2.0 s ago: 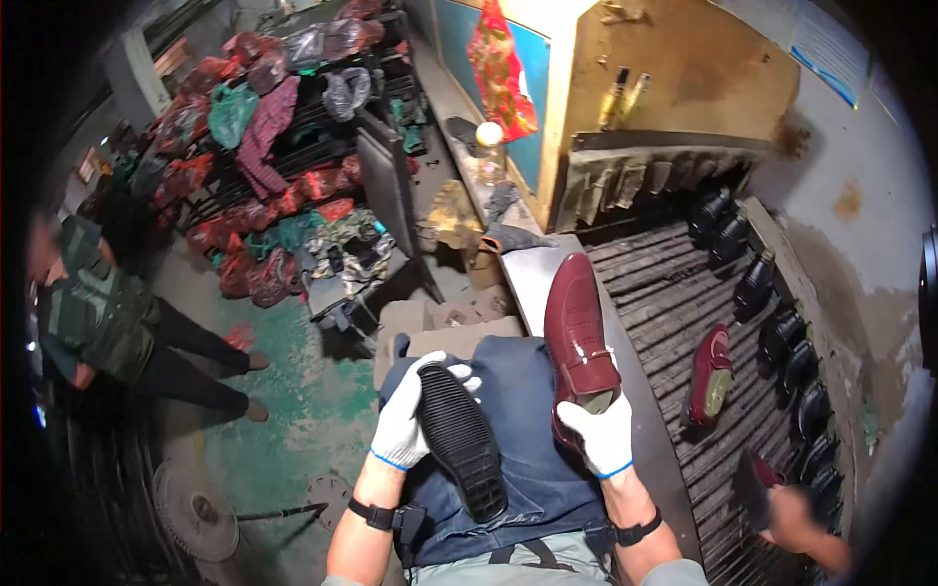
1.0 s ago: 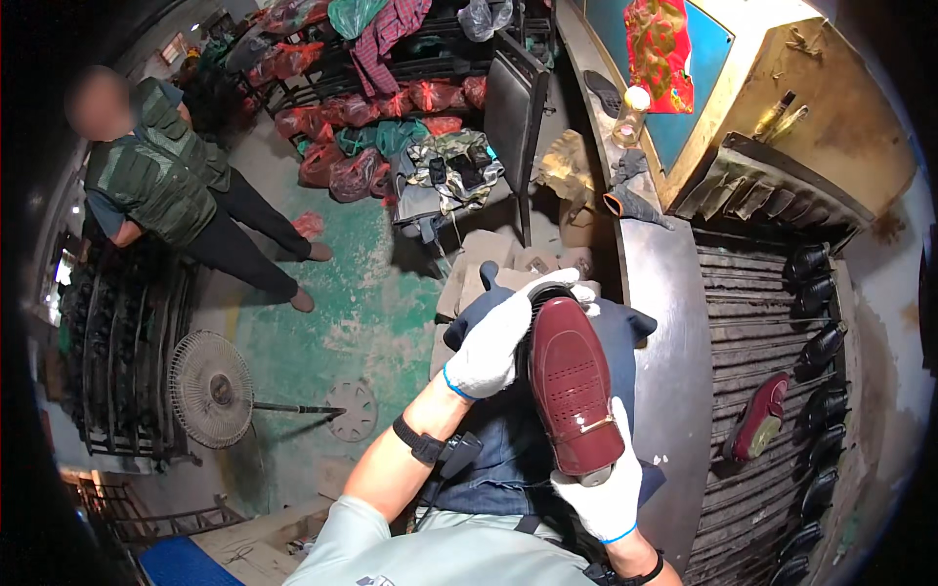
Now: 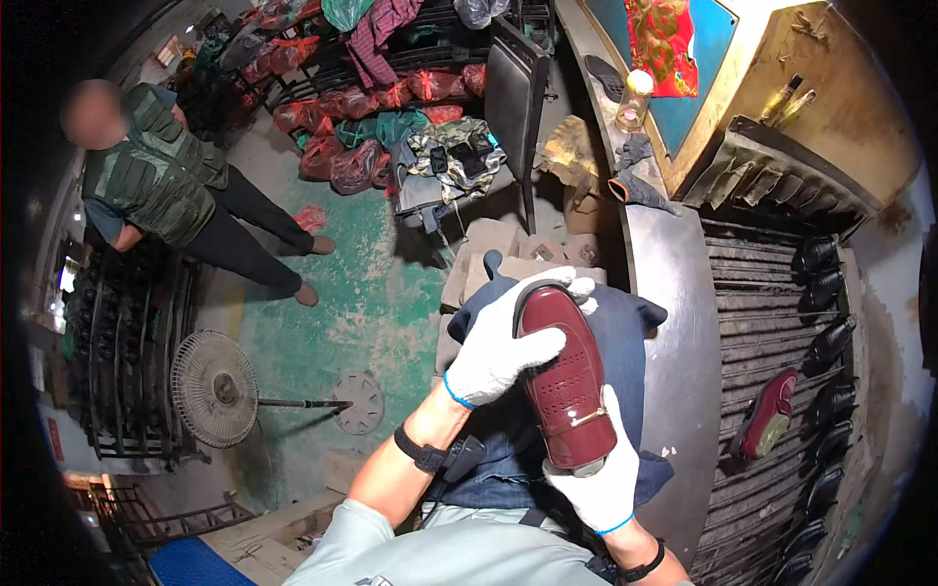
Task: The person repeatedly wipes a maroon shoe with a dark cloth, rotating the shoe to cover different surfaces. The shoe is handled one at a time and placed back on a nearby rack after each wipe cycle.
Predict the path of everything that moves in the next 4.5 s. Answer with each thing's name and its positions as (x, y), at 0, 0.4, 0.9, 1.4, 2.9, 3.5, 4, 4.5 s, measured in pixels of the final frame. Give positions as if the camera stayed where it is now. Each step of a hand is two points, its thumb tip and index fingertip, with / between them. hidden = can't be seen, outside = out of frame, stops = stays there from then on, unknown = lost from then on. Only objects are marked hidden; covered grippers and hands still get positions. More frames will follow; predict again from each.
maroon leather loafer: (566, 377) (559, 363) (553, 354) (517, 339) (598, 386) (562, 420) (556, 421) (549, 417)
black rubber sole: (523, 325) (516, 316) (495, 353) (637, 371) (643, 391) (597, 424) (585, 414) (581, 421)
left hand: (564, 339)/(569, 273) (561, 325)/(544, 271) (479, 277)/(493, 265) (516, 332)/(546, 319) (571, 394)/(582, 363) (555, 423)/(539, 397) (560, 431)/(558, 410) (547, 461)/(521, 412)
right hand: (546, 465)/(604, 393) (540, 449)/(600, 381) (601, 422)/(563, 408) (657, 408)/(677, 324) (651, 405)/(630, 351) (606, 451)/(601, 410) (591, 449)/(589, 417) (634, 348)/(579, 330)

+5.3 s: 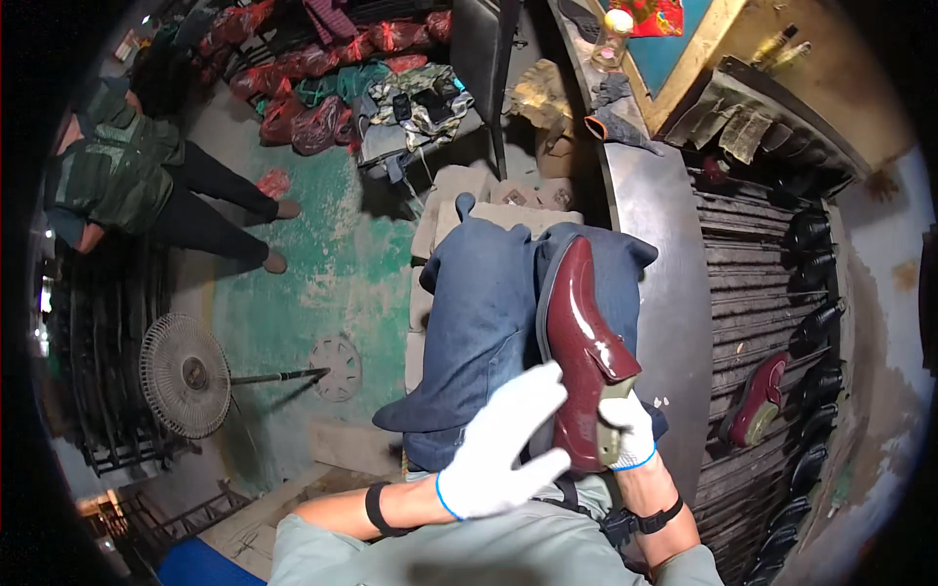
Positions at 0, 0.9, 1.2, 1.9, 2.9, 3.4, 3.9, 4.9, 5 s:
maroon leather loafer: (585, 352) (609, 380) (582, 361) (580, 286) (559, 328) (550, 322) (551, 324) (761, 330) (757, 320)
black rubber sole: (545, 337) (575, 406) (545, 372) hidden hidden hidden hidden hidden hidden
left hand: (556, 456)/(559, 382) (573, 306)/(562, 263) (553, 375)/(530, 330) (524, 340)/(561, 338) (563, 284)/(557, 243) (532, 241)/(544, 242) (563, 326)/(531, 250) (510, 273)/(517, 259) (539, 303)/(543, 276)
right hand: (602, 410)/(576, 358) (635, 369)/(574, 354) (615, 356)/(576, 343) (541, 389)/(616, 304) (538, 419)/(596, 335) (534, 412)/(592, 332) (535, 413)/(593, 336) (747, 340)/(761, 333) (745, 339)/(766, 339)

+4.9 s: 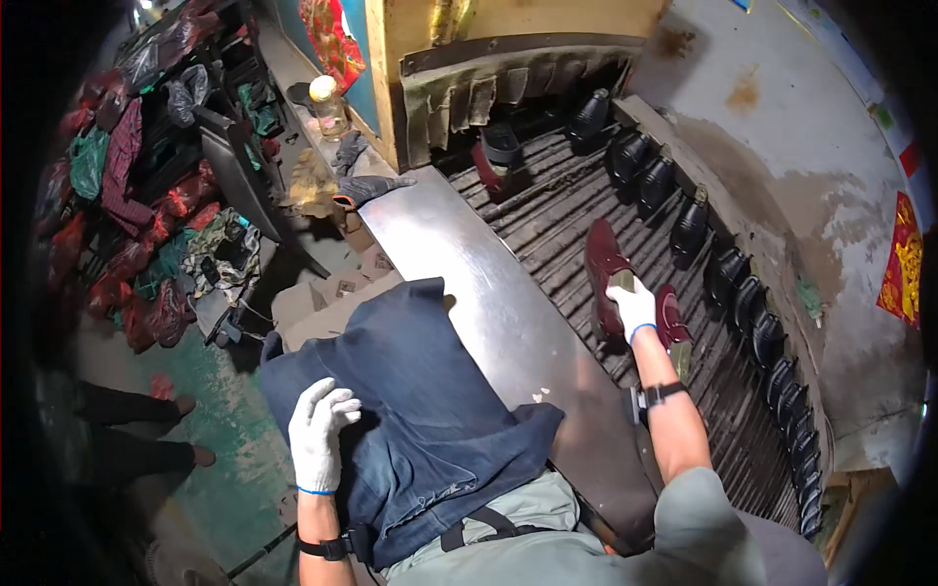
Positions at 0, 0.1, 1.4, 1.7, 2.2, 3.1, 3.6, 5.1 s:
left hand: (323, 405)/(327, 385) (361, 413)/(353, 387) (498, 543)/(511, 539) (519, 522)/(532, 513) (345, 406)/(351, 392) (366, 399)/(370, 386) stops
right hand: (602, 289)/(614, 272) (599, 291)/(621, 274) (460, 324)/(458, 314) (451, 299)/(458, 278) (600, 299)/(638, 257) (610, 293)/(644, 291) (612, 299)/(641, 288) (642, 309)/(653, 284)

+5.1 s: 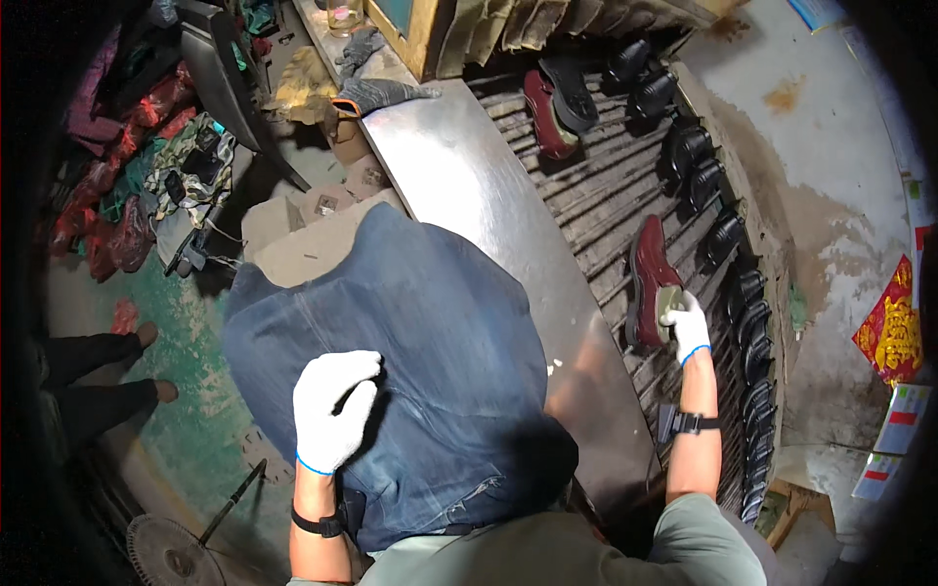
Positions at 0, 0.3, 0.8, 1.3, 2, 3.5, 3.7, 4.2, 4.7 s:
maroon leather loafer: (655, 278) (676, 280) (676, 280) (676, 280) (676, 280) (676, 280) hidden hidden hidden
maroon leather loafer: (547, 117) (547, 117) (547, 117) (547, 117) (584, 155) (380, 404) (379, 399) (370, 409) (367, 389)
black rubber sole: (570, 95) (570, 95) (559, 110) (369, 366) (358, 380) (300, 421) (299, 424) (274, 400) (264, 370)
left hand: (367, 386)/(374, 371) (371, 386)/(369, 392) (372, 362)/(372, 318) (301, 378)/(374, 329) (291, 328)/(299, 261) (261, 341)/(306, 259) (258, 343)/(307, 260) (354, 393)/(312, 259) (339, 364)/(301, 255)
right hand: (664, 314)/(678, 290) (623, 223)/(637, 206) (545, 152)/(574, 127) (540, 168)/(589, 146) (605, 203)/(557, 186) (435, 468)/(439, 366) (434, 466)/(437, 363) (425, 459)/(431, 358) (417, 446)/(428, 344)

